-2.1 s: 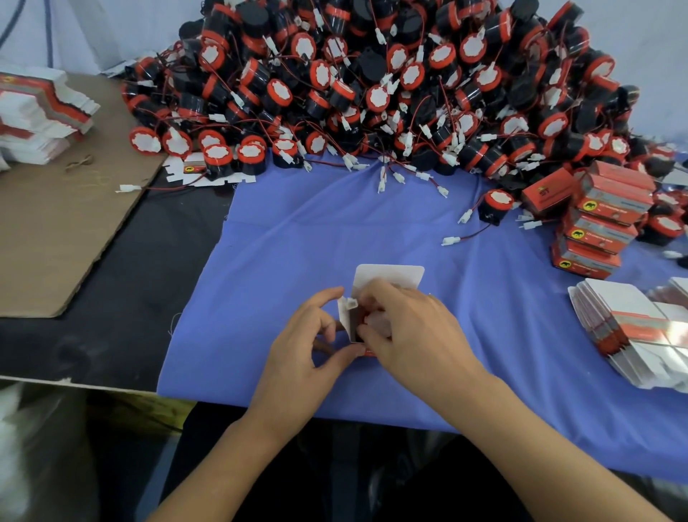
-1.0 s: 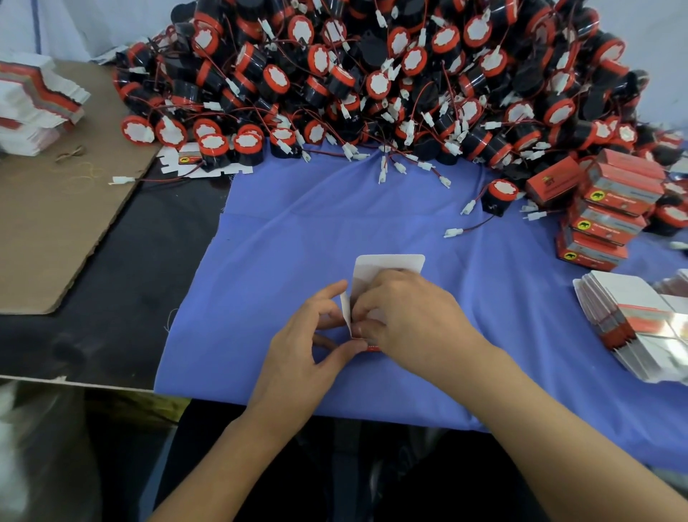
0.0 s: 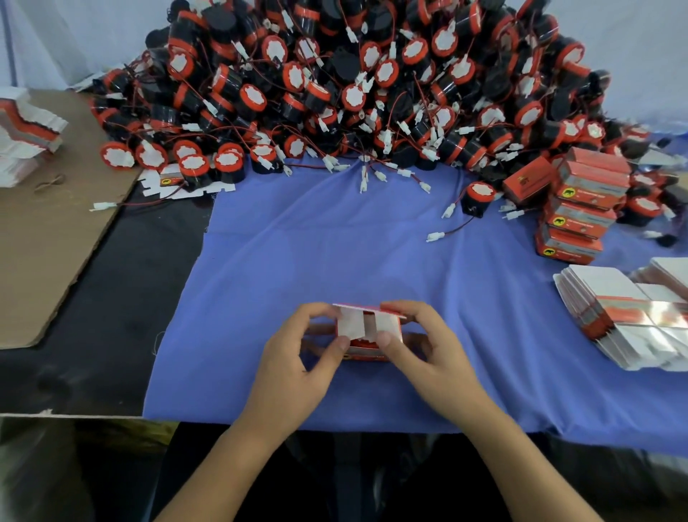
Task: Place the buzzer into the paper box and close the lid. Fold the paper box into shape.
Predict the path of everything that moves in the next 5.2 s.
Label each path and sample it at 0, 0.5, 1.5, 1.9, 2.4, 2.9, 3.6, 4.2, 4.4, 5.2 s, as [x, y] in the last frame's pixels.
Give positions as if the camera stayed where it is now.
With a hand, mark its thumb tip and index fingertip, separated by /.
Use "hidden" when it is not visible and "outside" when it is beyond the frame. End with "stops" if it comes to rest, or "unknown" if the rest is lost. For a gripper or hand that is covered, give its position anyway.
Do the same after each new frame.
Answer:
red paper box: [369, 334] [361, 339] [361, 339] [359, 342] [457, 298] [518, 229] [521, 202] [515, 213] stops
red paper box: [629, 312] [629, 312] [629, 312] [629, 312] [629, 312] [629, 312] [629, 312] [629, 312] [629, 312] [655, 294]
left hand: [341, 337]/[340, 314] [351, 353]/[353, 335] [317, 369]/[341, 327] [343, 368]/[349, 332] [428, 311]/[434, 286] [501, 244]/[522, 223] [512, 201]/[530, 192] [625, 294]/[620, 287] [634, 331]/[617, 318] [637, 312]/[612, 292]
right hand: [380, 332]/[383, 309] [373, 362]/[372, 319] [410, 366]/[380, 326] [387, 379]/[375, 324] [474, 323]/[487, 286] [540, 261]/[542, 247] [493, 219]/[524, 209] [645, 314]/[645, 289] [645, 340]/[662, 328] [660, 315]/outside

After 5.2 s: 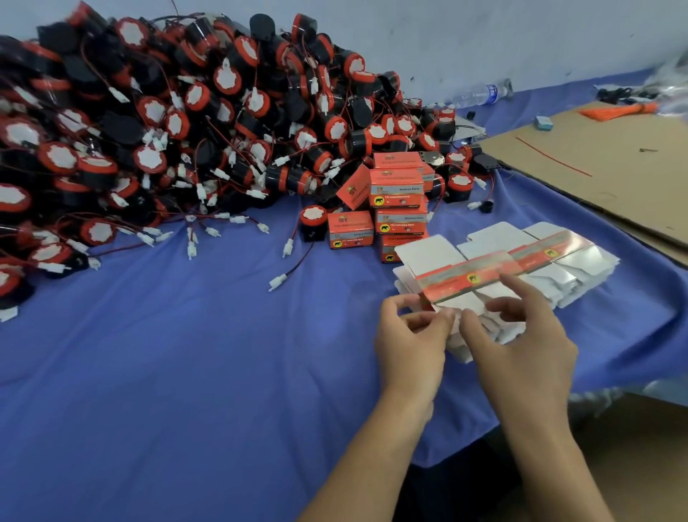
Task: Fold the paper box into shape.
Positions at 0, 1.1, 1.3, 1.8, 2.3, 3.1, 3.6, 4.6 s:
red paper box: [468, 279] [154, 433] [139, 459] [144, 476] [64, 517] outside outside outside
left hand: [451, 308]/[426, 297] [88, 504]/[89, 451] outside/[103, 484] outside/[4, 485] outside outside outside outside
right hand: [463, 310]/[498, 272] [149, 497]/[155, 444] [42, 514]/[123, 441] [75, 465]/[118, 451] [58, 449]/[37, 506] outside outside outside

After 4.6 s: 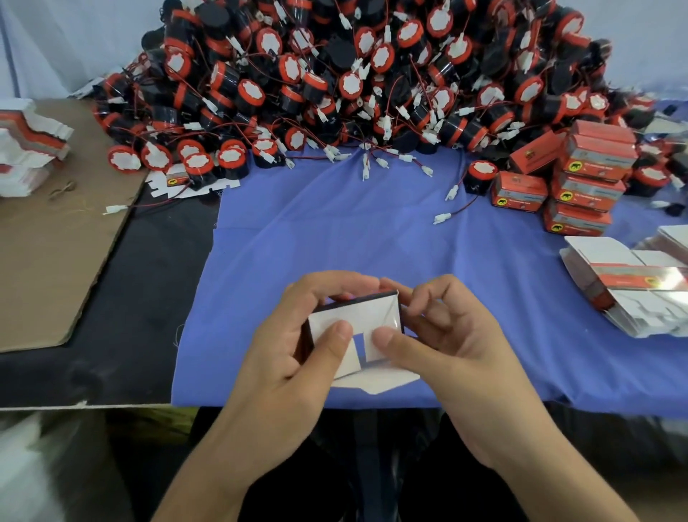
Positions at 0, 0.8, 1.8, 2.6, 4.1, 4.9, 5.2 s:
red paper box: [356, 337] [382, 330] [381, 326] [403, 333] [397, 358] [405, 357] [385, 324]
left hand: [347, 325]/[374, 292] [368, 334]/[388, 288] [354, 321]/[355, 290] [380, 336]/[384, 280] [354, 384]/[389, 334] [439, 418]/[400, 320] [400, 381]/[366, 274]
right hand: [381, 339]/[405, 329] [381, 336]/[403, 278] [380, 337]/[448, 284] [394, 343]/[422, 273] [371, 383]/[395, 309] [433, 348]/[441, 273] [407, 345]/[448, 258]

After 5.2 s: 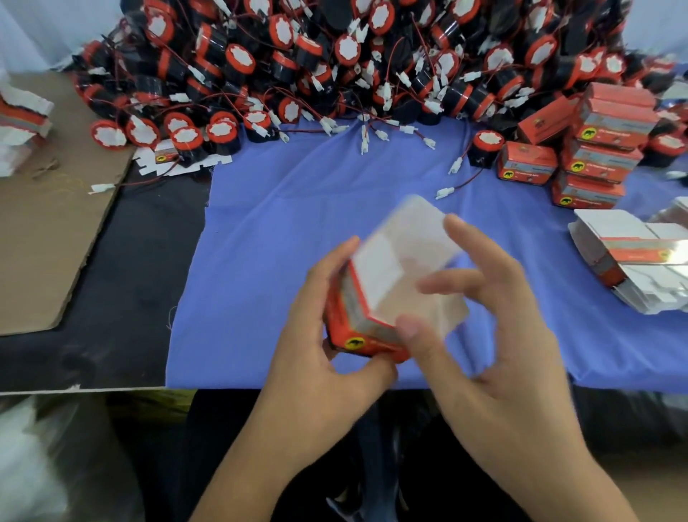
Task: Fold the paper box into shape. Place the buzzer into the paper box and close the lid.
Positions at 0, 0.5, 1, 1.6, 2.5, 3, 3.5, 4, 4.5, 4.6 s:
red paper box: [385, 301] [372, 302] [378, 304] [378, 304] [378, 304] [378, 304] [378, 304] [378, 304] [366, 281] [365, 282]
red and black wired buzzer: [258, 125] [258, 125] [258, 125] [257, 115] [279, 110] [317, 102] [386, 265] [365, 300] hidden hidden
left hand: [400, 360]/[363, 248] [381, 336]/[353, 289] [288, 238]/[294, 220] [281, 131]/[249, 112] [291, 121]/[270, 100] [334, 121]/[308, 89] [398, 298]/[382, 249] [376, 311]/[362, 309] [353, 326]/[363, 312] [349, 330]/[360, 315]
right hand: [408, 323]/[454, 227] [395, 319]/[397, 300] [456, 211]/[414, 219] [287, 133]/[277, 119] [310, 134]/[288, 102] [396, 103]/[391, 123] [436, 203]/[445, 200] [400, 255]/[391, 259] [340, 282]/[348, 295] [338, 292]/[343, 302]

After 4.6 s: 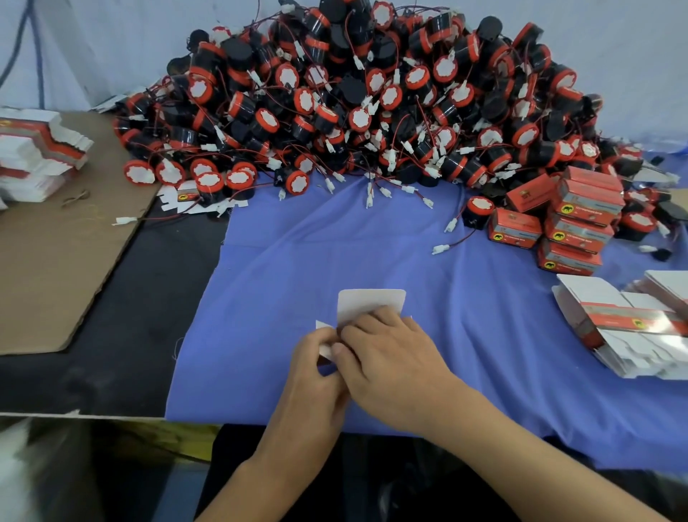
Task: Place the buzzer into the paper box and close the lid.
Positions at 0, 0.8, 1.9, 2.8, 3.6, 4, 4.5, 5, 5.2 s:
red paper box: [363, 328] [366, 343] [370, 357] [370, 352] [375, 351] [468, 290] [514, 210] [527, 207] [527, 208]
left hand: [348, 376]/[359, 362] [343, 365]/[347, 345] [361, 375]/[366, 331] [358, 360]/[359, 354] [356, 352]/[354, 338] [446, 308]/[448, 272] [494, 219]/[503, 196] [510, 214]/[508, 187] [545, 241]/[545, 232]
right hand: [341, 338]/[343, 347] [367, 347]/[348, 356] [391, 376]/[387, 335] [397, 366]/[384, 352] [406, 356]/[405, 336] [485, 323]/[503, 282] [507, 229]/[546, 210] [518, 230]/[546, 222] [552, 257]/[564, 232]

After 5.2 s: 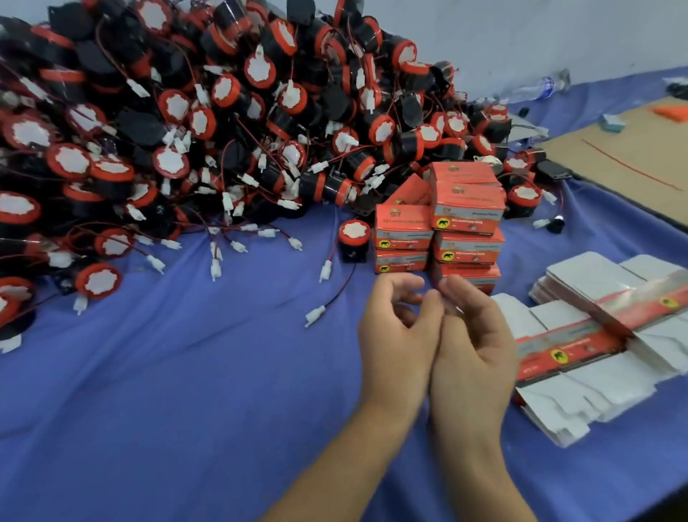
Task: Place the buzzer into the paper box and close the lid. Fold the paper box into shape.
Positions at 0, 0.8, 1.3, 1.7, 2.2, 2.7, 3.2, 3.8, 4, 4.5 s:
red paper box: [557, 351] [556, 352] [538, 336] [328, 444] outside outside outside outside outside outside
left hand: [428, 293]/[424, 284] [521, 399]/[507, 385] [504, 406]/[477, 348] outside/[230, 458] outside outside outside outside outside outside
right hand: [442, 313]/[446, 279] [551, 418]/[562, 374] [528, 422]/[575, 370] [366, 519]/[386, 395] outside outside outside outside outside outside

